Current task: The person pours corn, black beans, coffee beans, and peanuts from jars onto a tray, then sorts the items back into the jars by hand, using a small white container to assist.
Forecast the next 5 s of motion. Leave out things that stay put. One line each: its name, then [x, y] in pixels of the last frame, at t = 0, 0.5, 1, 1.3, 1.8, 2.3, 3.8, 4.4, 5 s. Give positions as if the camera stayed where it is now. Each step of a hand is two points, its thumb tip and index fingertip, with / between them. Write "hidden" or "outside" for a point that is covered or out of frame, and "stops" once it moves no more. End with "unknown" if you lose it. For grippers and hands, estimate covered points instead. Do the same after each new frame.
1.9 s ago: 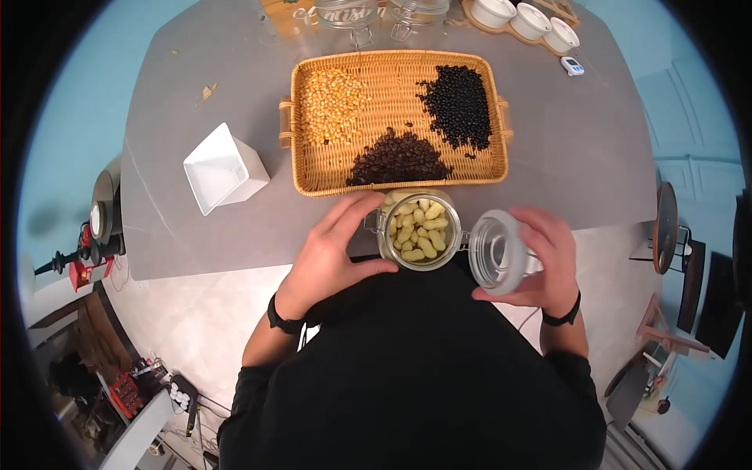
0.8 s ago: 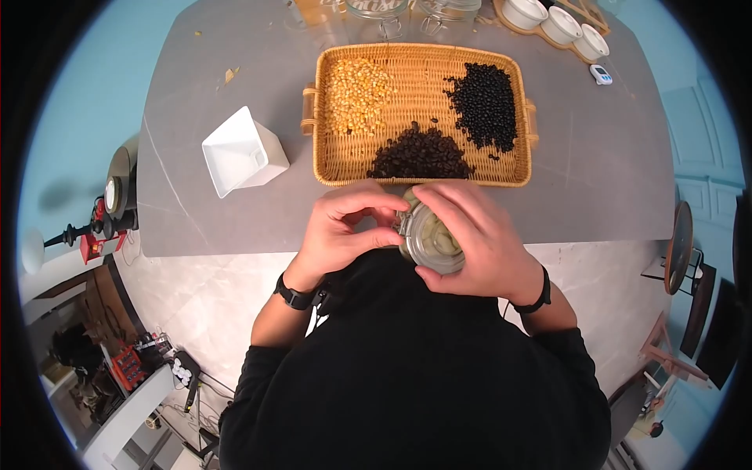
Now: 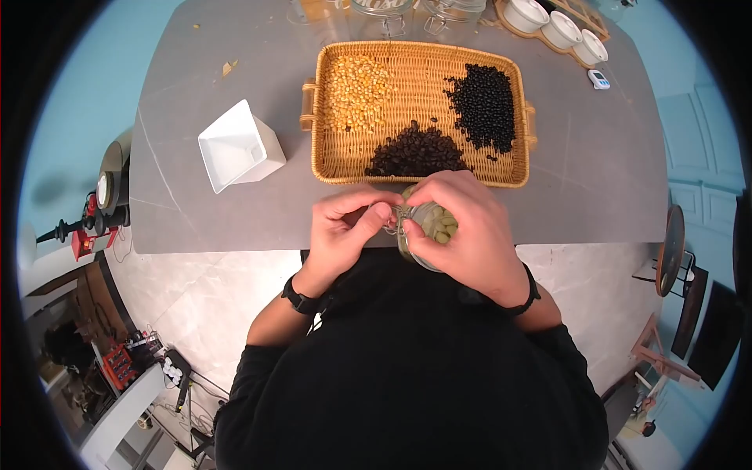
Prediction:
glass clip-top jar of peanuts: [431, 228] [430, 224] [426, 225] [427, 227] [416, 242] [226, 27] [263, 30] stops
clear plastic cup: [322, 16] [322, 16] [322, 16] [322, 16] [322, 16] [322, 16] [319, 11] outside [424, 55]
left hand: [388, 212]/[396, 199] [372, 202]/[386, 213] [381, 209]/[393, 230] [406, 259]/[374, 195] [410, 289]/[408, 182] [220, 28]/outside [295, 29]/[295, 23] outside [391, 75]/[396, 71]
right hand: [409, 223]/[419, 206] [408, 221]/[416, 200] [406, 224]/[412, 196] [444, 199]/[440, 172] [485, 189]/[490, 163] [464, 198]/[461, 181] [465, 199]/[457, 186] stops

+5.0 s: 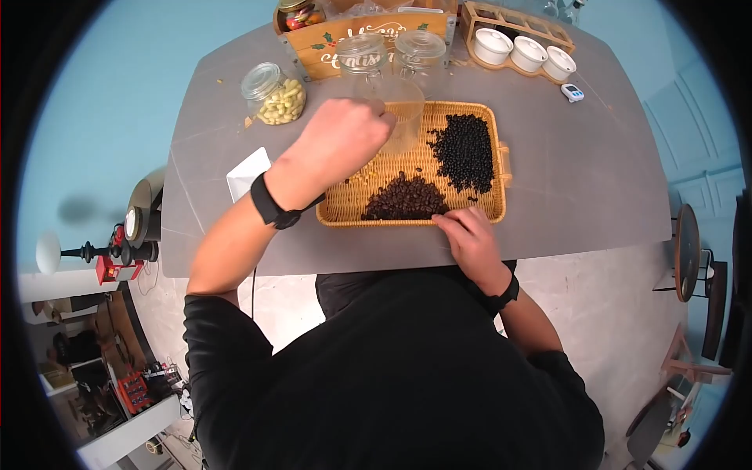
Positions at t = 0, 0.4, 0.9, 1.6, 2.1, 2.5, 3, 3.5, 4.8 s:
clear plastic cup: [394, 112] [404, 116] [407, 123] stops
white square container: [250, 176] [250, 176] [263, 166] [468, 179] [442, 192] [445, 194] [450, 185] [450, 186] [455, 182]
brown coffee beans: [405, 200] [405, 200] [405, 200] [405, 200] [405, 218] [407, 218] [411, 218] [407, 219] [423, 222]
left hand: [368, 132]/[371, 128] [377, 133]/[384, 123] [267, 189]/[247, 137] [399, 209]/[393, 160] [400, 216]/[403, 206] [423, 197]/[425, 185] [408, 219]/[411, 196] [405, 205]/[410, 197] [413, 219]/[425, 210]
right hand: [447, 229]/[437, 217] [449, 230]/[439, 217] [433, 227]/[435, 205] [478, 215]/[487, 152] [453, 222]/[461, 166] [451, 226]/[463, 169] [454, 219]/[472, 163] [452, 221]/[471, 164] [453, 217]/[479, 163]

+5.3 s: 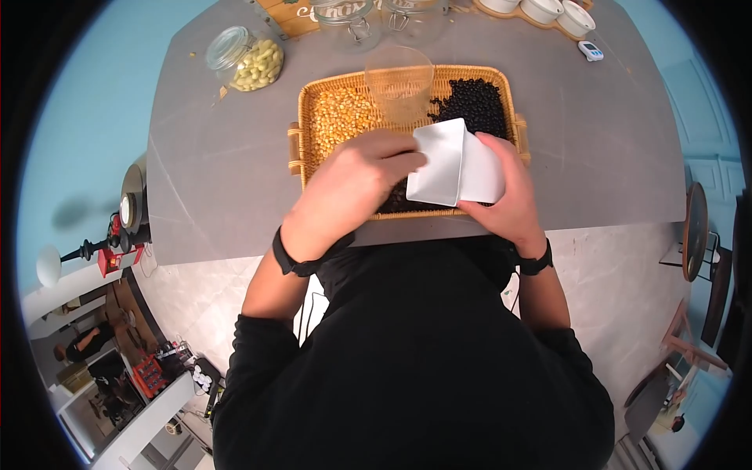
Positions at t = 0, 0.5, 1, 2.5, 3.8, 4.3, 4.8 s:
white square container: [454, 164] [457, 162] [456, 162] [510, 138] [500, 139] [490, 142] [475, 146]
brown coffee beans: [399, 201] [399, 201] [417, 202] [433, 186] [439, 186] [430, 192] [433, 194]
left hand: [391, 176]/[420, 159] [376, 194]/[368, 167] [409, 195]/[412, 177] [421, 193]/[428, 158] [437, 206]/[455, 196] [400, 204]/[428, 179] [415, 203]/[435, 197]
right hand: [455, 198]/[479, 134] [456, 198]/[483, 133] [456, 200]/[483, 134] [485, 177]/[534, 128] [483, 178]/[529, 125] [478, 182]/[522, 124] [469, 186]/[508, 126]

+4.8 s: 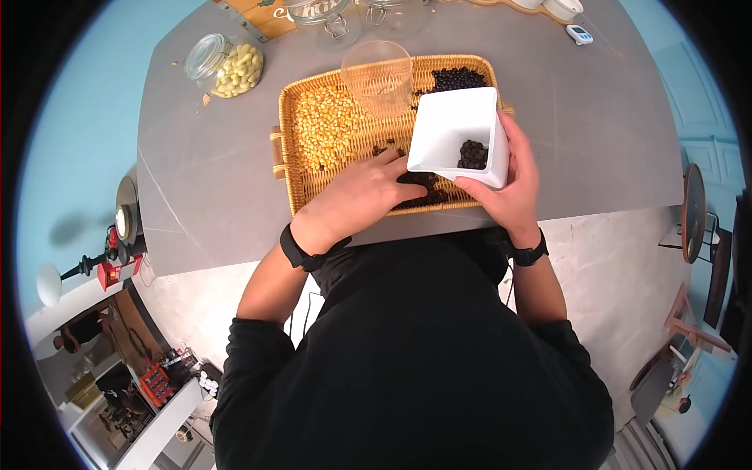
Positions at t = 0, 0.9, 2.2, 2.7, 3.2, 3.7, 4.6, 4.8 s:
brown coffee beans: [419, 188] [417, 197] [423, 189] [428, 190] [404, 195] [404, 195] [403, 191] [396, 192]
left hand: [401, 199]/[422, 191] [412, 165]/[438, 154] [402, 194]/[433, 185] [396, 198]/[406, 193] [403, 164]/[422, 154] [359, 178]/[360, 163] [360, 199]/[379, 174] [357, 207]/[366, 170]
right hand: [455, 178]/[493, 113] [445, 189]/[475, 116] [451, 178]/[492, 112] [449, 179]/[489, 114] [445, 189]/[478, 119] stops

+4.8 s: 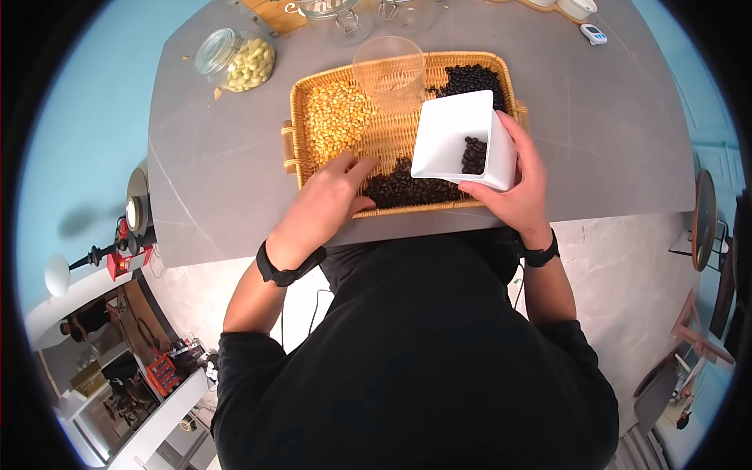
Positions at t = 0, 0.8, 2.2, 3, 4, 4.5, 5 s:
white square container: [463, 139] [464, 139] [490, 128] [483, 130] stops
brown coffee beans: [408, 189] [434, 191] [436, 186] [415, 189] [432, 190] [414, 188] [438, 187]
left hand: [368, 203]/[378, 167] [415, 195]/[424, 185] [413, 179]/[435, 158] [373, 185]/[390, 165] [410, 191]/[429, 169] [367, 202]/[381, 172] [420, 197]/[435, 190]

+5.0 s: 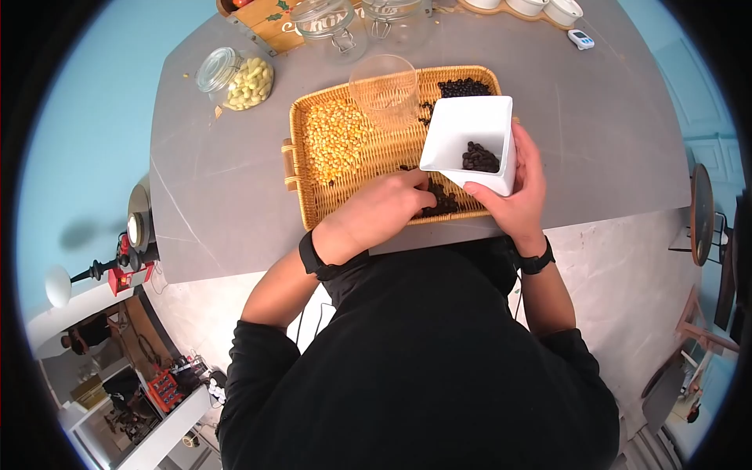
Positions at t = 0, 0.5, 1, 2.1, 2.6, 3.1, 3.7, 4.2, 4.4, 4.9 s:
brown coffee beans: [435, 200] [420, 200] [420, 200] [426, 202] [419, 201] [419, 201] [419, 201] [416, 200] [432, 198] [436, 197]
left hand: [417, 210]/[432, 203] [385, 170]/[390, 156] [397, 154]/[406, 141] [394, 204]/[406, 198] [422, 174]/[450, 170] [324, 189]/[328, 185] [330, 193]/[332, 192] [388, 193]/[399, 179] [396, 206]/[418, 186] [406, 198]/[423, 173]

